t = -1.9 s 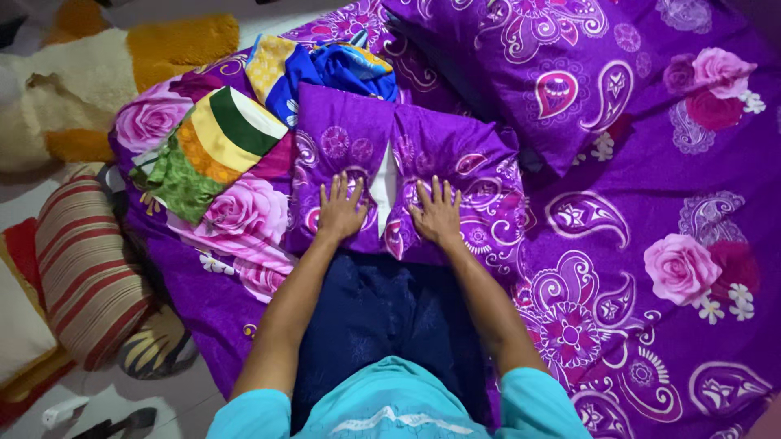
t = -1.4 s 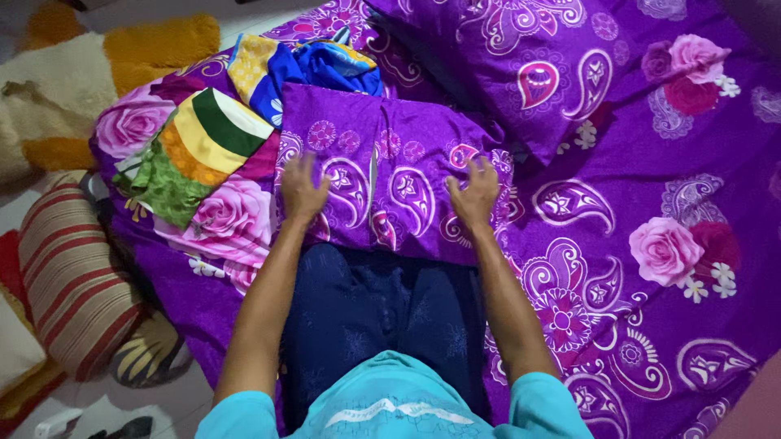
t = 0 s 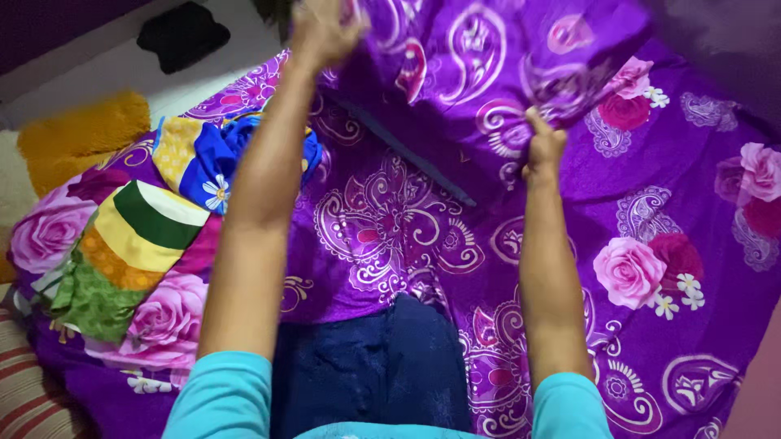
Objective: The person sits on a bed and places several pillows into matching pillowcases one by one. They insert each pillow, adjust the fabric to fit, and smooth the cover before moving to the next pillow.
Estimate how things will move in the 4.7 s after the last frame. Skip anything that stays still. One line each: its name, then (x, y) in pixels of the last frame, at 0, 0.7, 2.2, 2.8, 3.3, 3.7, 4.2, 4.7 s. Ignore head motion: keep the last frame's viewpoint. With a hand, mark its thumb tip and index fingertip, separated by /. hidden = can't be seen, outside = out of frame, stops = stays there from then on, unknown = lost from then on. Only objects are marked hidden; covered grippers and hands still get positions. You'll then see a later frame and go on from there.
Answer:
purple paisley pillow: (494, 67) (482, 63) (505, 52) stops
red and beige striped pillow: (27, 390) (27, 390) outside outside (179, 363) (346, 266) (346, 251) (327, 243)
left hand: (360, 24)/outside (299, 178)/(280, 147) (38, 422)/(21, 429) outside outside (261, 179)/(218, 150) (354, 240)/(340, 206) (204, 227)/(191, 226)
right hand: (532, 111)/(530, 111) (481, 156)/(516, 134) (312, 262)/(311, 244) (258, 273)/(258, 251) (376, 257)/(382, 221) (436, 211)/(457, 194) (364, 226)/(376, 197) (355, 235)/(358, 209)

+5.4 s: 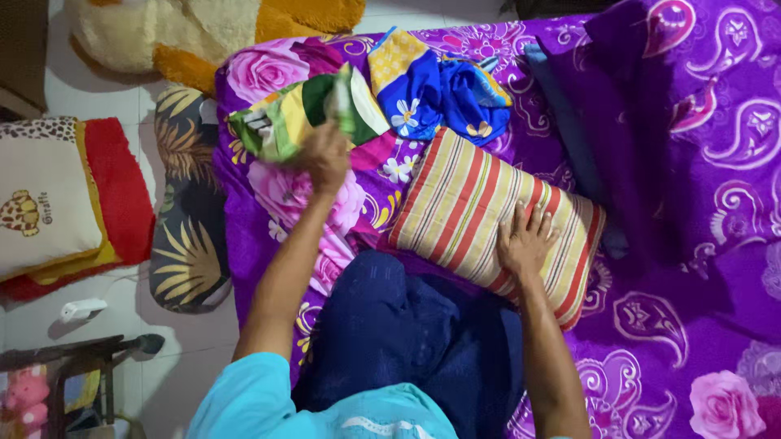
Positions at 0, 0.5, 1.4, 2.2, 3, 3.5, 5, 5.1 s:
red and beige striped pillow: (497, 226) (531, 198) stops
green and yellow patterned pillowcase: (307, 116) (409, 199) (497, 290) (544, 259) (478, 273) (481, 270) (500, 282) (498, 275)
left hand: (346, 138)/(340, 131) (455, 282)/(458, 262) (344, 178)/(353, 189) (356, 96)/(325, 122) (349, 213)/(342, 194) (429, 224)/(426, 211) (370, 155)/(376, 150) (387, 137)/(387, 133)
right hand: (503, 224)/(521, 204) (469, 235)/(467, 229) (666, 316)/(650, 322) outside (597, 363)/(601, 342) (574, 299)/(593, 298) (704, 329)/(701, 326) (686, 300)/(685, 300)

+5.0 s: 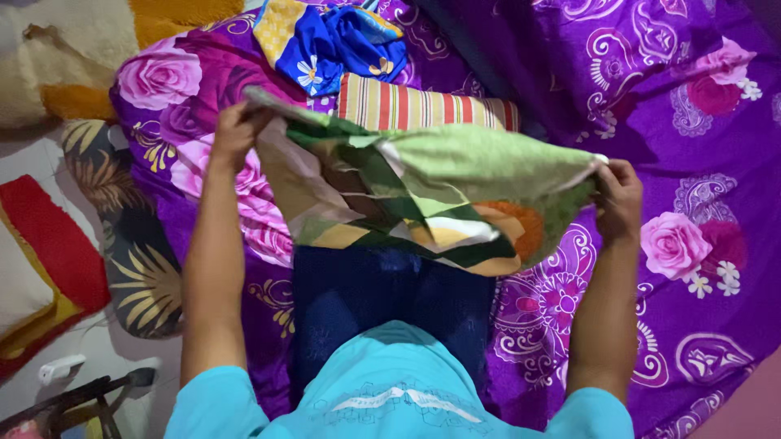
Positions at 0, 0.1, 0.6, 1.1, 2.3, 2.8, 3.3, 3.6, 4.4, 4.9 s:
red and beige striped pillow: (425, 112) (425, 112) (425, 112) (425, 112) (425, 60) (301, 1) (249, 62) (250, 93) (245, 137) (278, 185)
green and yellow patterned pillowcase: (421, 189) (422, 188) (427, 180) (420, 176) (415, 171) (409, 187) (423, 196) (415, 194) (423, 190) (427, 184)
left hand: (268, 116)/(272, 110) (281, 97)/(281, 94) (337, 186)/(296, 156) (310, 172)/(295, 145) (427, 48)/(421, 44) outside (232, 6)/outside (243, 34)/(226, 17) (225, 62)/(228, 53) (359, 179)/(350, 140)
right hand: (602, 170)/(600, 169) (586, 154)/(586, 155) (521, 174)/(548, 163) (517, 175)/(534, 168) (469, 113)/(471, 108) (459, 114)/(468, 104) (351, 228)/(356, 214) (353, 221)/(348, 214) (384, 234)/(382, 225) (377, 229)/(392, 224)

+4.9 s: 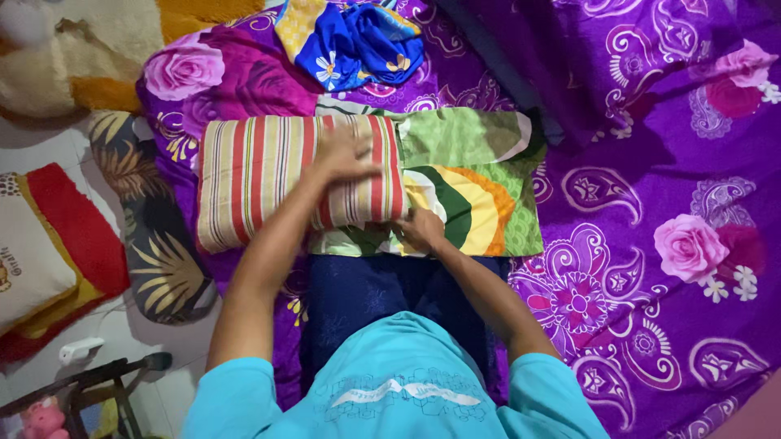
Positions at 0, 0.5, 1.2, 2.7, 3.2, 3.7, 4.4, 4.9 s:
red and beige striped pillow: (300, 177) (300, 177) (318, 175) (305, 188) (305, 179) (304, 177) (340, 192) (346, 201)
green and yellow patterned pillowcase: (445, 183) (447, 182) (465, 176) (446, 162) (427, 160) (433, 165) (454, 195) (460, 197)
left hand: (380, 174)/(372, 135) (381, 211)/(396, 190) (402, 226)/(398, 220) (380, 122)/(379, 119) (347, 131)/(347, 120) (340, 219)/(355, 183) (401, 210)/(420, 191) (445, 142)/(444, 128)
right hand: (394, 226)/(408, 221) (408, 223)/(413, 219) (412, 200)/(409, 197) (412, 199)/(420, 198) (401, 235)/(384, 210) (397, 239)/(393, 232) (376, 264)/(370, 254) (389, 251)/(380, 241)

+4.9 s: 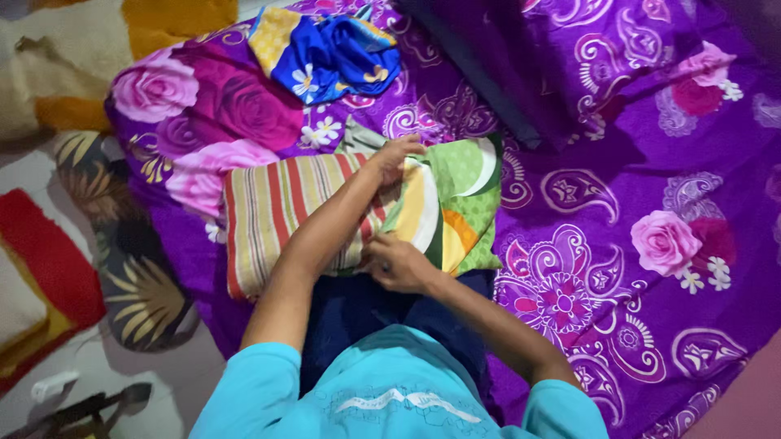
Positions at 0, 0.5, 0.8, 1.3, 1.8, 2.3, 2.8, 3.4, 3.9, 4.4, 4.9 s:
green and yellow patterned pillowcase: (439, 207) (428, 197) (426, 207) (424, 206) (433, 209) (421, 202) (420, 204) (431, 218) (422, 198) (412, 208) (415, 217)
left hand: (421, 153)/(420, 139) (364, 149)/(373, 141) (366, 162)/(374, 150) (352, 160)/(354, 139) (401, 180)/(400, 174) (348, 192)/(351, 168) (347, 251)/(354, 220) (397, 221)/(401, 205) (357, 166)/(364, 144) (323, 171)/(314, 164) (328, 174)/(330, 166)
right hand: (372, 268)/(362, 259) (412, 161)/(415, 146) (397, 129)/(406, 132) (388, 146)/(389, 146) (337, 139)/(339, 136) (379, 183)/(378, 163) (385, 276)/(375, 264) (359, 258)/(346, 249) (379, 221)/(377, 209) (386, 139)/(391, 129) (365, 154)/(366, 152)

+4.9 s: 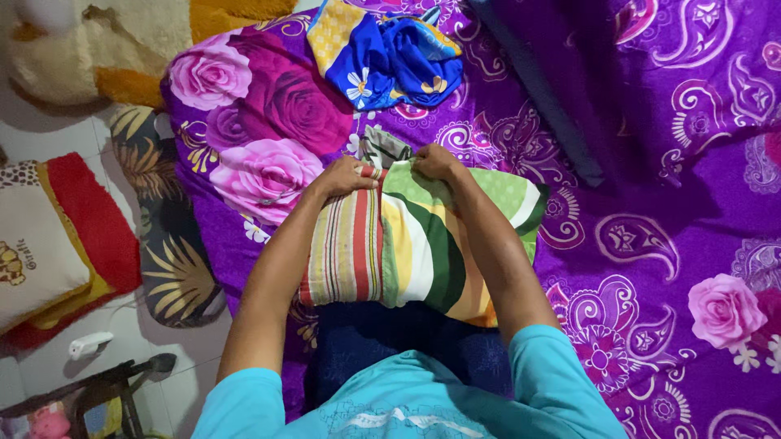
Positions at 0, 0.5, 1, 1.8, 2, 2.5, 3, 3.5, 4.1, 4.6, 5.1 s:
red and beige striped pillow: (356, 241) (368, 238) (371, 239) (372, 203) (398, 188) (423, 177) (404, 186) (379, 197) (364, 200) (362, 213) (365, 218)
green and yellow patterned pillowcase: (454, 238) (460, 235) (464, 225) (460, 216) (459, 226) (460, 230) (454, 238) (456, 241) (446, 232) (445, 225) (444, 224)
left hand: (374, 186)/(377, 176) (403, 181)/(409, 176) (388, 174)/(391, 154) (347, 216)/(352, 206) (385, 242)/(396, 217) (392, 244)/(400, 226) (345, 215)/(347, 200) (363, 238)/(368, 225) (348, 207)/(347, 193) (320, 217)/(312, 202) (314, 195)/(310, 196)
right hand: (413, 165)/(414, 162) (404, 127)/(401, 135) (391, 195)/(394, 168) (375, 226)/(375, 187) (424, 188)/(440, 151) (455, 179)/(476, 144) (437, 199)/(441, 164) (389, 236)/(374, 207) (364, 241)/(351, 232) (330, 201)/(323, 188) (355, 214)/(354, 205)

